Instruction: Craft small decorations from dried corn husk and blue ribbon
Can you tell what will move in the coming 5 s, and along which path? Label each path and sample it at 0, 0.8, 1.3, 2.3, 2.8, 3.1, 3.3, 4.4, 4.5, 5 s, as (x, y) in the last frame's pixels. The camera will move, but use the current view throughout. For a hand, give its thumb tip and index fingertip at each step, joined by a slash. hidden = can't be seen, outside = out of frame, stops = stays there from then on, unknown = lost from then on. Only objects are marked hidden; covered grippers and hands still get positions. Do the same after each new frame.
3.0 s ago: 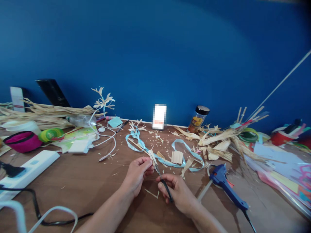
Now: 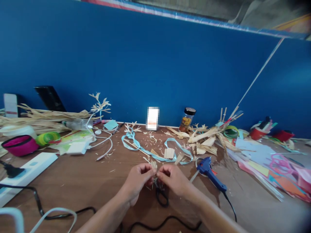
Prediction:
short corn husk strip: (154, 167) (134, 158) (129, 158) (138, 161) (132, 162) (130, 163) (134, 163) stops
light blue ribbon: (158, 158) (158, 158) (158, 158) (158, 158) (158, 158) (158, 158) (158, 158) (156, 152) (156, 151) (154, 153)
left hand: (157, 168)/(155, 173) (137, 160)/(136, 161) (132, 159)/(131, 160) (139, 166)/(137, 158) (131, 161)/(133, 161) (124, 161)/(128, 162) (124, 161)/(127, 158) (136, 166)/(137, 165) stops
right hand: (157, 171)/(159, 178) (159, 160)/(158, 160) (148, 158)/(145, 160) (139, 160)/(138, 158) (136, 157)/(135, 158) (135, 155)/(131, 155) (143, 152)/(140, 153) (174, 149)/(171, 150) (175, 149)/(172, 150) (170, 147)/(169, 147)

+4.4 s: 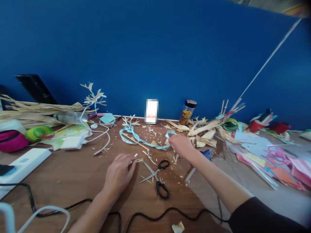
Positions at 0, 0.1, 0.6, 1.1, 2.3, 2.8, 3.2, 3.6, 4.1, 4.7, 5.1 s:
wide square corn husk piece: hidden hidden (168, 143) (168, 141) (161, 141) stops
short corn husk strip: (136, 156) (136, 156) (136, 156) (136, 156) (136, 156) (134, 157) (127, 156) (126, 156) (123, 156) (119, 156) (119, 156)
left hand: (136, 161)/(137, 160) (135, 161)/(137, 160) (135, 161)/(136, 160) (134, 160)/(134, 160) (117, 155)/(119, 148) (128, 161)/(129, 163) (122, 158)/(123, 160) (130, 158)/(131, 155) (134, 161)/(136, 157) (135, 159)/(137, 155) (136, 160)/(138, 156)
right hand: (174, 142)/(171, 144) (175, 142)/(172, 143) (170, 141)/(169, 141) (165, 149)/(165, 149) (139, 161)/(138, 158) (138, 159)/(139, 159) (143, 154)/(140, 155) (169, 137)/(166, 138) (168, 129)/(165, 130) (170, 126)/(170, 123) (169, 126)/(170, 124)

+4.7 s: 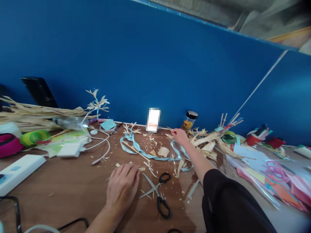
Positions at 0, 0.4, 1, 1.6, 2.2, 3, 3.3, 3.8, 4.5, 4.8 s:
wide square corn husk piece: (163, 151) (163, 151) (163, 151) (163, 151) (163, 151) (163, 151) (163, 151) (165, 153) (174, 146) (152, 167)
thin corn husk sliver: hidden hidden (171, 129) (167, 136) (151, 166) (148, 169) (150, 168) hidden hidden hidden
left hand: (137, 171)/(140, 166) (138, 172)/(140, 168) (139, 173)/(141, 169) (138, 173)/(141, 169) (149, 184)/(150, 176) (142, 171)/(142, 178) (136, 170)/(138, 167) (137, 172)/(137, 167) (139, 174)/(140, 169) (144, 174)/(143, 164)
right hand: (172, 135)/(172, 133) (170, 136)/(171, 134) (171, 132)/(171, 131) (167, 136)/(166, 135) (155, 168)/(156, 167) (155, 164)/(153, 169) (156, 161)/(155, 164) (164, 156)/(165, 150) (177, 148)/(173, 145) (159, 164)/(156, 163)

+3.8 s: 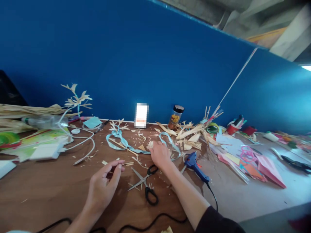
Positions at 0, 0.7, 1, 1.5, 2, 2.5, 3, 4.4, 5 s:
wide square corn husk piece: (151, 146) (158, 139) (137, 159) (131, 170) (129, 172) (128, 169) (141, 162) (139, 186) (134, 177)
narrow corn husk strip: (113, 163) (113, 163) (113, 163) (113, 163) (113, 163) (113, 163) (113, 163) (111, 164) (115, 156)
left hand: (122, 166)/(122, 162) (124, 168)/(126, 163) (129, 168)/(128, 159) (128, 168)/(129, 168) (124, 165)/(124, 173) (120, 164)/(124, 167) (107, 162)/(113, 157) (132, 186)/(130, 195) (129, 177)/(130, 184)
right hand: (151, 149)/(152, 144) (162, 140)/(160, 138) (145, 157)/(142, 156) (132, 169)/(133, 164) (134, 164)/(135, 170) (137, 161)/(137, 168) (145, 156)/(145, 164) (118, 160)/(118, 161) (124, 156)/(120, 157)

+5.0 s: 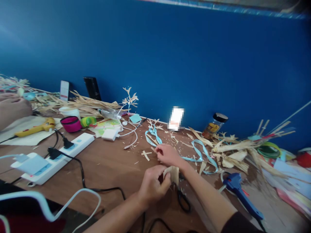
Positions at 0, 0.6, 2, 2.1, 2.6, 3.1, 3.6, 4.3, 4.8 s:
wide square corn husk piece: (173, 174) (164, 160) (173, 175) (176, 181) (163, 161) (167, 164) (164, 161) (170, 164) (174, 167)
narrow corn husk strip: (154, 150) (165, 160) (159, 151) (154, 153) (150, 154) stops
left hand: (168, 173)/(168, 180) (165, 163)/(166, 165) (167, 174)/(169, 174) (170, 181)/(174, 179) (165, 162)/(165, 162) (163, 159)/(164, 161) (159, 158)/(160, 160) (163, 161)/(163, 165) (167, 169)/(170, 158)
right hand: (161, 152)/(157, 152) (170, 163)/(172, 162) (164, 153)/(162, 153) (158, 154)/(157, 154) (171, 151)/(166, 155) (174, 161)/(173, 168) (181, 159)/(177, 163) (178, 162)/(177, 167) (184, 162)/(178, 162)

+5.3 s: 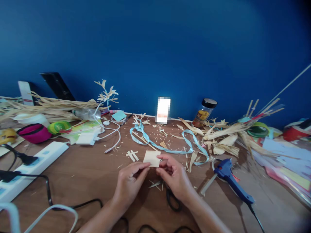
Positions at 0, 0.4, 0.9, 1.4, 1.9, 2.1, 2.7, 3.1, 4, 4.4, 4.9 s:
left hand: (148, 169)/(152, 165) (150, 167)/(152, 167) (151, 166)/(149, 167) (151, 167)/(149, 168) (148, 164)/(146, 155) stops
right hand: (159, 169)/(157, 159) (159, 164)/(156, 167) (158, 164)/(158, 167) (157, 166)/(159, 167) (158, 165)/(164, 163) (158, 165)/(163, 164) (161, 160)/(160, 158) (157, 167)/(161, 158) (159, 165)/(163, 159) stops

